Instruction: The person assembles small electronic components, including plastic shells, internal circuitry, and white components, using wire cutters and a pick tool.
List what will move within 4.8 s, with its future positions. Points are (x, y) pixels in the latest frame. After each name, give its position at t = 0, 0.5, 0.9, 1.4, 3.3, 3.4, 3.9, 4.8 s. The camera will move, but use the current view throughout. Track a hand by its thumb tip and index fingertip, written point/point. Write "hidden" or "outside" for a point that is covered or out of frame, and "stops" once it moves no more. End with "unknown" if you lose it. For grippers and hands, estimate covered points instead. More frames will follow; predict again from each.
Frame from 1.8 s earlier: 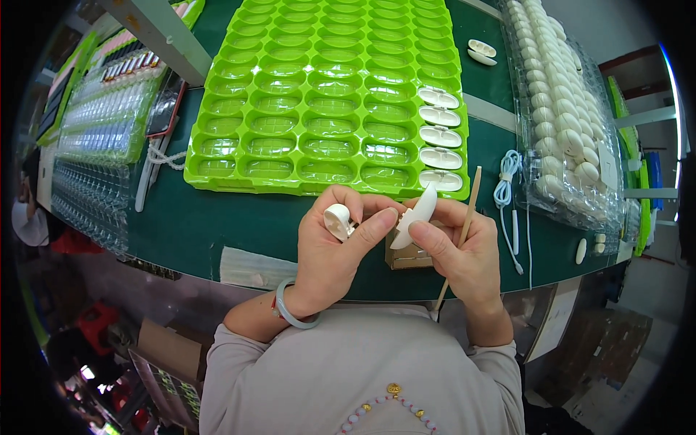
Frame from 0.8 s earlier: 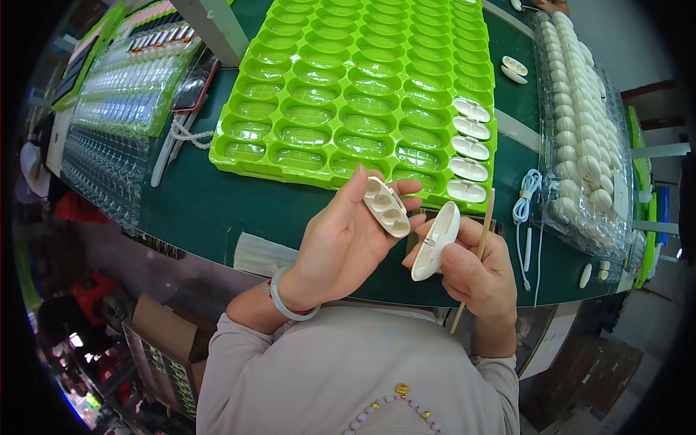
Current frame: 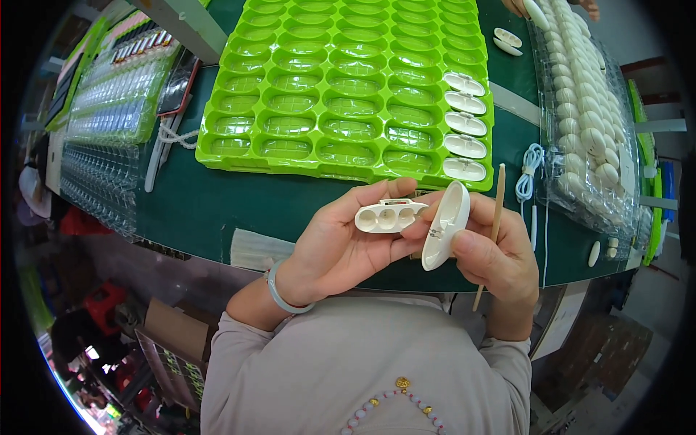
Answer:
white earbud case insert with circuitry: (389, 216) (402, 225) (399, 221) (401, 222) (381, 137) (383, 138) (361, 157) (424, 192)
white oval case lid: (446, 225) (456, 235) (427, 225) (424, 224) (378, 161) (380, 161) (350, 172) (409, 202)
wooden stick: (494, 234) (502, 242) (476, 234) (473, 232) (411, 137) (414, 140) (436, 221) (498, 277)
left hand: (378, 182)/(415, 189) (401, 219)/(418, 194) (392, 226)/(404, 185) (392, 244)/(402, 187) (318, 151)/(383, 93) (319, 141)/(375, 87) (336, 141)/(343, 143) (399, 165)/(420, 165)
right hand: (457, 241)/(430, 216) (467, 247)/(442, 221) (432, 235)/(419, 212) (426, 236)/(420, 209) (387, 176)/(405, 121) (384, 173)/(405, 119) (430, 228)/(434, 221) (432, 235)/(446, 221)

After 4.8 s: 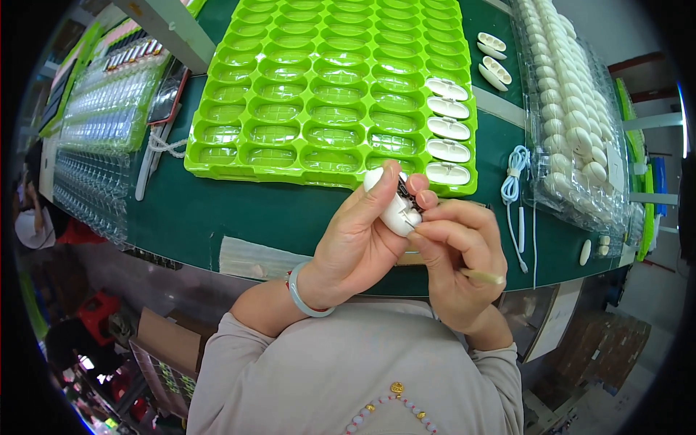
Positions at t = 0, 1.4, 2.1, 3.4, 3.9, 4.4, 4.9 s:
white earbud case insert with circuitry: (406, 196) (396, 204) (341, 191) (354, 211) (380, 220) (388, 222) (512, 231)
white oval case lid: (390, 206) (382, 204) (329, 193) (335, 204) (364, 223) (374, 227) (501, 212)
wooden stick: (483, 277) (468, 234) (385, 256) (381, 250) (435, 285) (434, 281) (499, 261)
left hand: (380, 169)/(401, 169) (378, 173)/(395, 181) (320, 155)/(338, 159) (344, 182)/(346, 174) (336, 175)/(383, 194) (352, 183)/(389, 200) (385, 199)/(427, 169)
right hand: (415, 237)/(428, 223) (400, 239)/(423, 232) (389, 272)/(371, 228) (384, 262)/(378, 240) (396, 254)/(401, 241) (400, 251)/(405, 243) (495, 246)/(528, 207)

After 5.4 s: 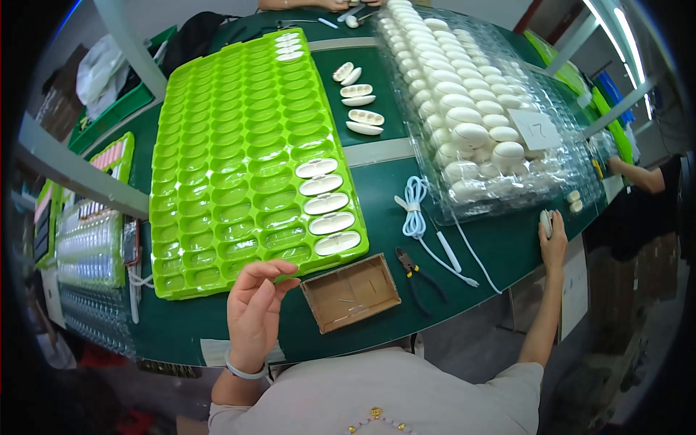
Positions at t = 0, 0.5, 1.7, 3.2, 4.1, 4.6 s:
wooden stick: (466, 261) (499, 236) (487, 240) stops
white-handled pick tool: (446, 246) (446, 246) (443, 236) (367, 289) (323, 282) (349, 261)
white earbud case with circuitry: (347, 74) (347, 74) (341, 65) (311, 300) (282, 283) (268, 286)
left hand: (269, 287)/(276, 270) (339, 117)/(341, 100) (333, 49)/(339, 59) (301, 313)/(309, 252) (238, 267)/(264, 249) (254, 266)/(289, 262)
right hand: (544, 225)/(555, 210) (489, 230)/(497, 210) (447, 245)/(454, 231) (332, 303)/(325, 282) (308, 310)/(315, 256) (340, 280)/(333, 237)

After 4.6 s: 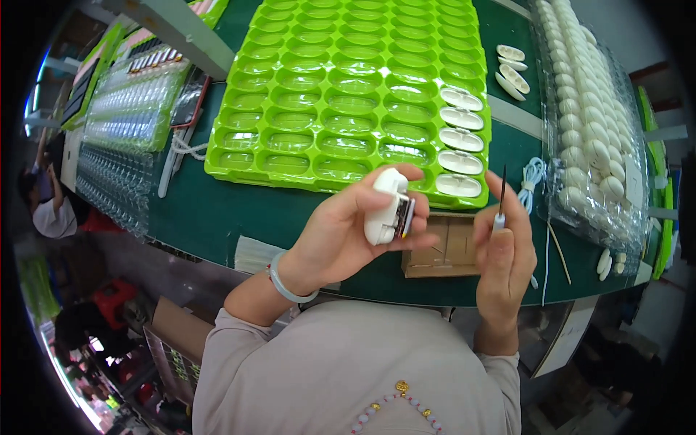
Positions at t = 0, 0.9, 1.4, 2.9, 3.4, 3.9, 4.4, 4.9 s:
white-handled pick tool: (500, 217) (372, 221) (371, 224) hidden (526, 205) (462, 276) (486, 254) (462, 247)
white earbud case with circuitry: (388, 207) (346, 185) (345, 188) (338, 227) (326, 241) (311, 229) stops
white earbud case with circuitry: (512, 83) (512, 83) (512, 83) (505, 82) (467, 195) (409, 252) (399, 233) (400, 204)
left hand: (383, 176)/(418, 187) (286, 142)/(358, 158) (286, 149)/(357, 170) (366, 243)/(362, 210) (335, 219)/(341, 205) (411, 200)/(444, 232) (414, 266)/(425, 218) (390, 218)/(408, 167)
right hand: (467, 231)/(482, 184) (388, 267)/(379, 217) (381, 271)/(378, 221) (516, 88)/(521, 83) (494, 198)/(503, 171) (436, 254)/(435, 237) (432, 265)/(439, 235) (398, 241)/(433, 213)

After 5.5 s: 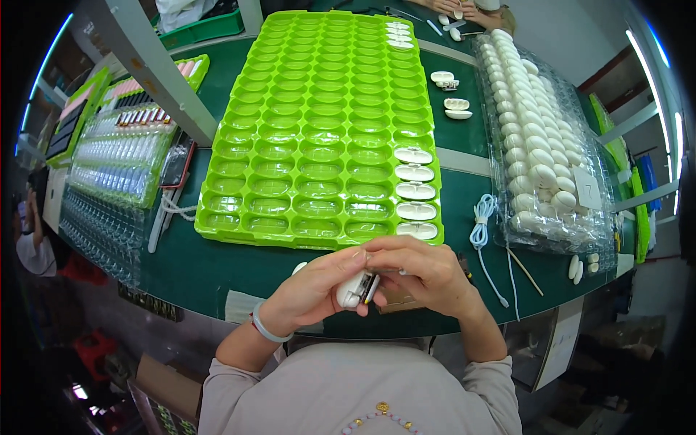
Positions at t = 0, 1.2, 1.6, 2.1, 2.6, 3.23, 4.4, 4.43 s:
white-handled pick tool: hidden (329, 257) (333, 265) hidden hidden (469, 257) (384, 280) (383, 283)
white earbud case with circuitry: (358, 287) (311, 236) (316, 243) (203, 233) (264, 269) hidden (268, 270) (268, 270)
white earbud case with circuitry: (444, 80) (444, 80) (444, 80) (444, 80) (444, 80) (439, 82) (330, 269) (329, 271)
left hand: (358, 246)/(378, 259) (263, 205)/(313, 210) (270, 213)/(319, 219) (168, 219)/(203, 213) (266, 260)/(260, 251) (446, 81)/(436, 60) (314, 252)/(335, 214) (312, 255)/(332, 214)
right hand: (389, 281)/(374, 260) (349, 294)/(334, 254) (346, 303)/(335, 261) (383, 297)/(379, 258) (369, 295)/(370, 257) (464, 262)/(457, 242) (341, 310)/(369, 252) (338, 308)/(366, 254)

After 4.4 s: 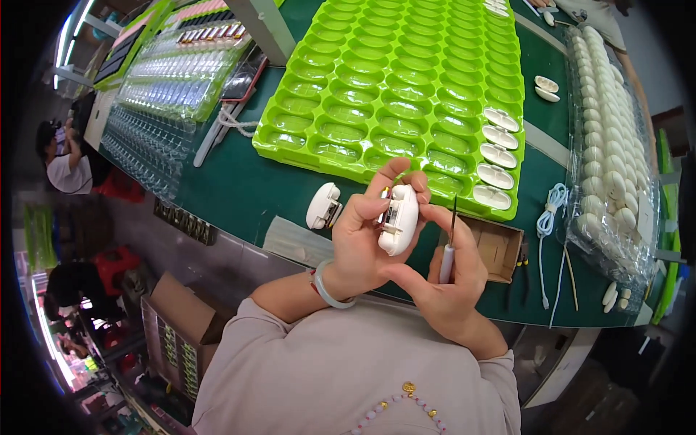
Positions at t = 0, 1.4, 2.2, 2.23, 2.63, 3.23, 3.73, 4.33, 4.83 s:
white-handled pick tool: (449, 248) (407, 224) (405, 232) (406, 231) (441, 233) (495, 235) (536, 235) (540, 231) (480, 254)
white earbud case with circuitry: (397, 220) (395, 192) (393, 196) (393, 196) (327, 160) (297, 189) (350, 190) hidden hidden
white earbud case with circuitry: (547, 88) (547, 88) (547, 88) (547, 88) (547, 88) (547, 88) (547, 88) (548, 111) (431, 194)
left hand: (382, 198)/(411, 159) (349, 151)/(402, 163) (354, 165)/(400, 176) (354, 165)/(400, 176) (276, 140)/(333, 140) (299, 186)/(296, 174) (534, 135)/(550, 70) (560, 104)/(556, 113) (433, 150)/(460, 180)
right hand: (392, 264)/(440, 210) (416, 270)/(416, 218) (409, 275)/(409, 229) (410, 274)/(409, 230) (400, 278)/(396, 230) (428, 264)/(435, 220) (531, 242)/(541, 214) (535, 242)/(538, 216) (470, 264)/(471, 228)

